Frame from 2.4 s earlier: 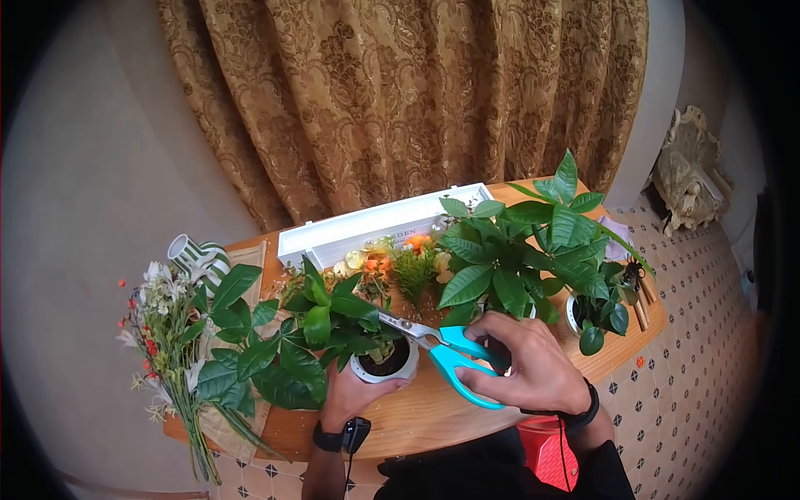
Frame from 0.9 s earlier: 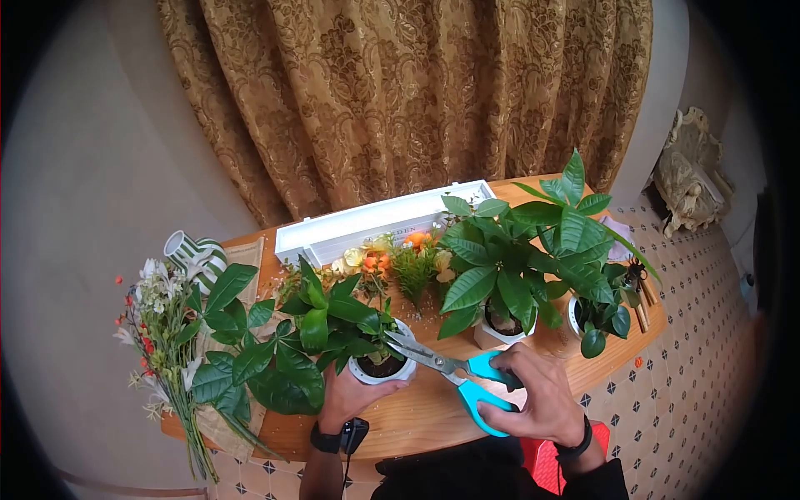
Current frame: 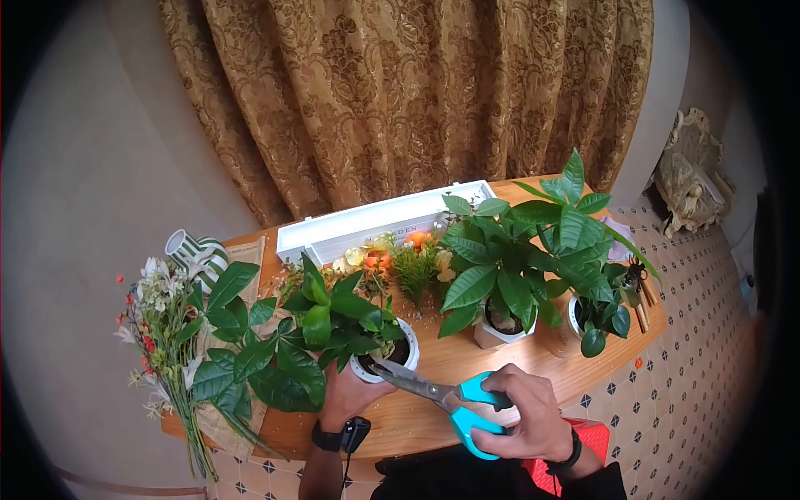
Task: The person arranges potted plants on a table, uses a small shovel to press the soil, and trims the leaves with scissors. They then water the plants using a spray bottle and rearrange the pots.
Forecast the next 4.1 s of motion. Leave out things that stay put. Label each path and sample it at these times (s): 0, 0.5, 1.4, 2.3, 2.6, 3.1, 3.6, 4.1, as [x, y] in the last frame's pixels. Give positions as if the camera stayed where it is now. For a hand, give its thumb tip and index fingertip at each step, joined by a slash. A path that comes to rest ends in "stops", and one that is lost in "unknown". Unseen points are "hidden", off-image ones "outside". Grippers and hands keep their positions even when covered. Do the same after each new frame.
scissors with turquoise handles: [450, 399] [448, 387] [444, 364] [448, 366] [433, 371] [429, 374] [473, 359] [444, 362]
small glossy-leaved plant in white pot: [356, 326] [374, 328] [373, 326] [373, 326] [373, 326] [373, 325] [373, 326] hidden
left hand: [403, 383]/[380, 347] [420, 386]/[391, 346] [419, 386]/[391, 346] [419, 386]/[388, 347] [416, 384]/[393, 350] [415, 382]/[400, 358] [420, 386]/[389, 344] unknown

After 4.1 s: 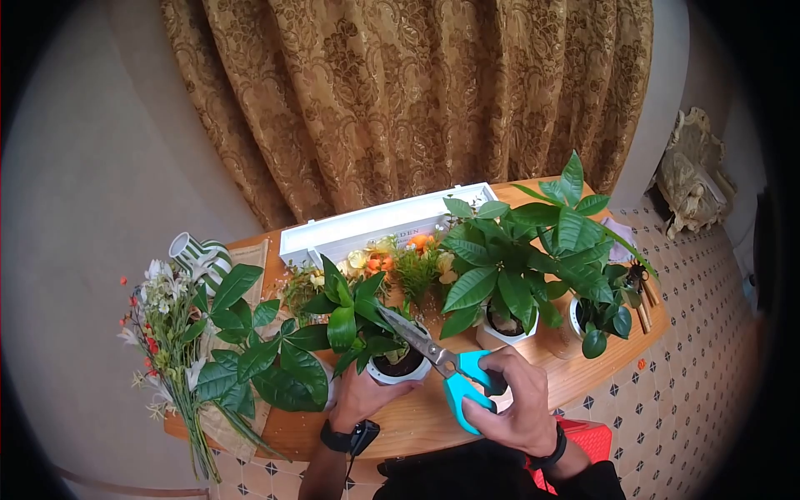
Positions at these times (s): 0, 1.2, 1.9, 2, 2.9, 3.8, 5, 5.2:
scissors with turquoise handles: [445, 362] [437, 333] [416, 401] [417, 396] [467, 400] [444, 404] [436, 416] [436, 412]
small glossy-leaved plant in white pot: hidden [375, 327] [376, 327] [376, 327] [399, 321] stops
right hand: [460, 401]/[483, 366] [457, 368]/[454, 351] [446, 430]/[425, 405] [444, 426]/[425, 402] [486, 431]/[473, 408] [465, 423]/[449, 422] [468, 432]/[438, 436] [463, 431]/[440, 434]

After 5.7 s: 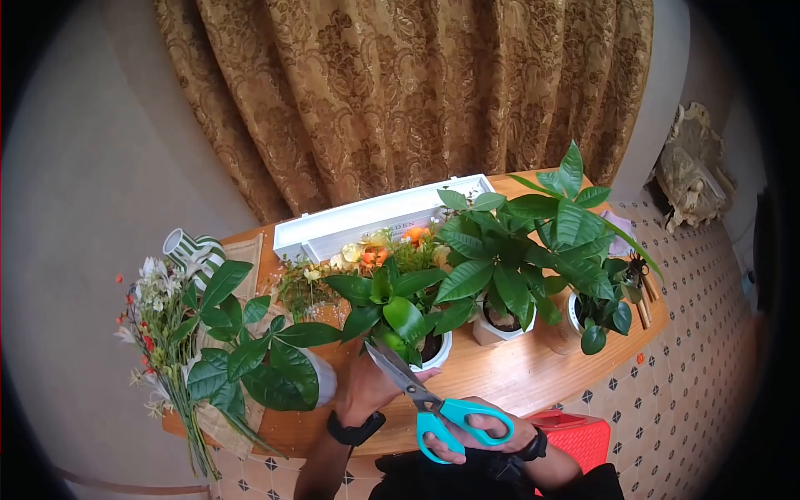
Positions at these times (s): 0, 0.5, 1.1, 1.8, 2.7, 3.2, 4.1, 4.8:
scissors with turquoise handles: [429, 404] [424, 398] [425, 418] [428, 423] [447, 396] [446, 396] [423, 409] [416, 409]
left hand: [439, 373]/[420, 344] [441, 375]/[420, 344] [432, 377]/[416, 353] [427, 383]/[413, 349] [420, 373]/[407, 351] [418, 366]/[404, 345] [436, 375]/[416, 332] [433, 368]/[413, 335]
right hand: [477, 420]/[429, 433] [463, 408]/[424, 431] [465, 434]/[428, 446] [457, 447]/[431, 442] [487, 423]/[439, 426] [483, 418]/[444, 426] [464, 430]/[420, 435] [430, 438]/[419, 424]

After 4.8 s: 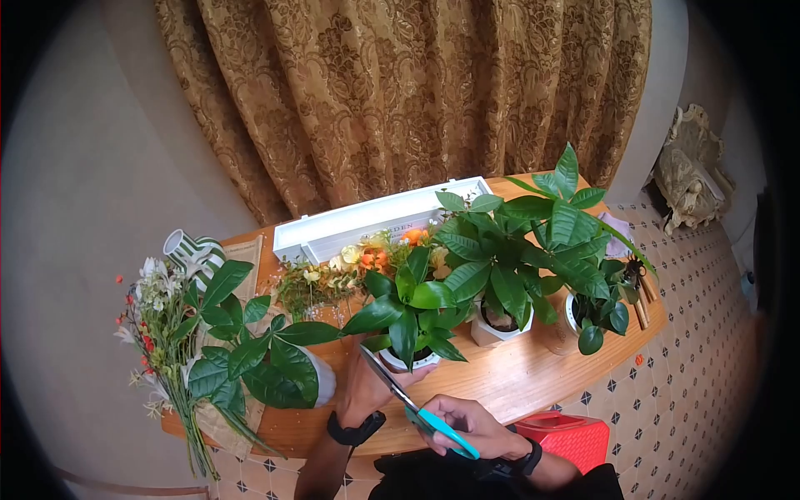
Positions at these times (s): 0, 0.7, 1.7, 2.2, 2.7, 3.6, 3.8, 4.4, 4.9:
scissors with turquoise handles: [414, 407] [440, 396] [427, 397] [450, 424] [460, 395] [443, 408] [427, 400] [426, 411] [432, 395]
left hand: [431, 368]/[411, 335] [430, 370]/[410, 340] [428, 373]/[416, 344] [421, 373]/[405, 333] [421, 375]/[406, 335] [427, 374]/[410, 339] [427, 377]/[409, 336] [424, 376]/[405, 335] [413, 371]/[387, 341]
right hand: [428, 436]/[418, 423] [471, 423]/[437, 420] [453, 413]/[427, 419] [491, 448]/[445, 437] [506, 420]/[451, 414] [501, 435]/[436, 432] [484, 420]/[422, 429] [478, 433]/[430, 435] [479, 419]/[429, 426]

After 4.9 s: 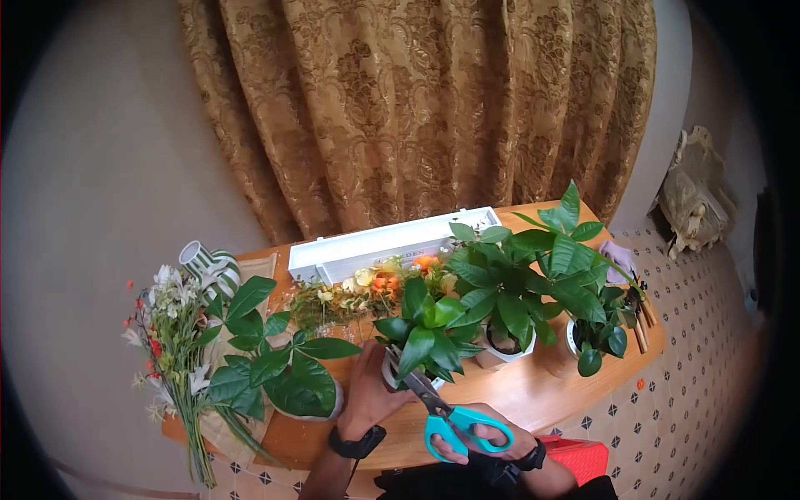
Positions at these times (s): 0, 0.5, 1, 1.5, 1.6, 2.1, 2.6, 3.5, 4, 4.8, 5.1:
scissors with turquoise handles: [440, 409] [442, 411] [437, 412] [424, 402] [427, 411] [516, 354] [487, 346] [419, 406] [406, 372] [407, 394] [405, 394]
left hand: [420, 389]/[397, 360] [424, 399]/[402, 359] [434, 395]/[409, 351] [426, 393]/[401, 347] [429, 396]/[408, 352] [432, 396]/[405, 343] unknown
right hand: [483, 430]/[435, 438] [477, 434]/[440, 437] [481, 437]/[432, 439] [458, 427]/[421, 429] [464, 437]/[424, 436] [528, 411]/[512, 374] [503, 389]/[509, 357] [468, 444]/[406, 429] [430, 419]/[394, 409] [448, 423]/[397, 411] [449, 421]/[393, 411]

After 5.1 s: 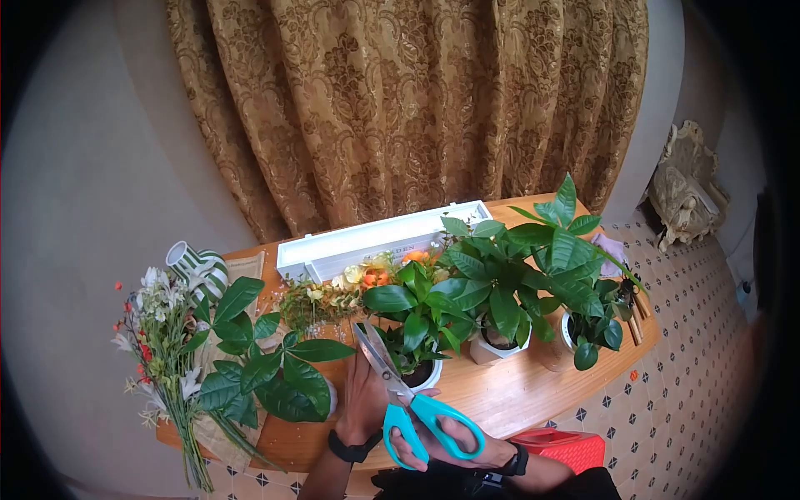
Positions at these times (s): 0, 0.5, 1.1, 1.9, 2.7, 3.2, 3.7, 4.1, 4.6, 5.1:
scissors with turquoise handles: [401, 395] [398, 388] [400, 414] [412, 413] [433, 400] [429, 397] [430, 397] [426, 382] [423, 382] [422, 416]
left hand: [431, 397]/[403, 369] [431, 399]/[407, 371] [437, 392]/[404, 345] [433, 395]/[404, 349] [432, 392]/[400, 344] [433, 391]/[400, 342] [431, 390]/[400, 345] [420, 384]/[392, 348] [417, 384]/[392, 346] [433, 396]/[401, 346]
right hand: [447, 422]/[389, 412] [436, 410]/[389, 418] [443, 430]/[399, 446] [430, 440]/[411, 440] [480, 420]/[424, 439] [473, 417]/[422, 435] [475, 420]/[420, 430] [466, 406]/[413, 420] [463, 404]/[416, 422] [477, 445]/[419, 449]

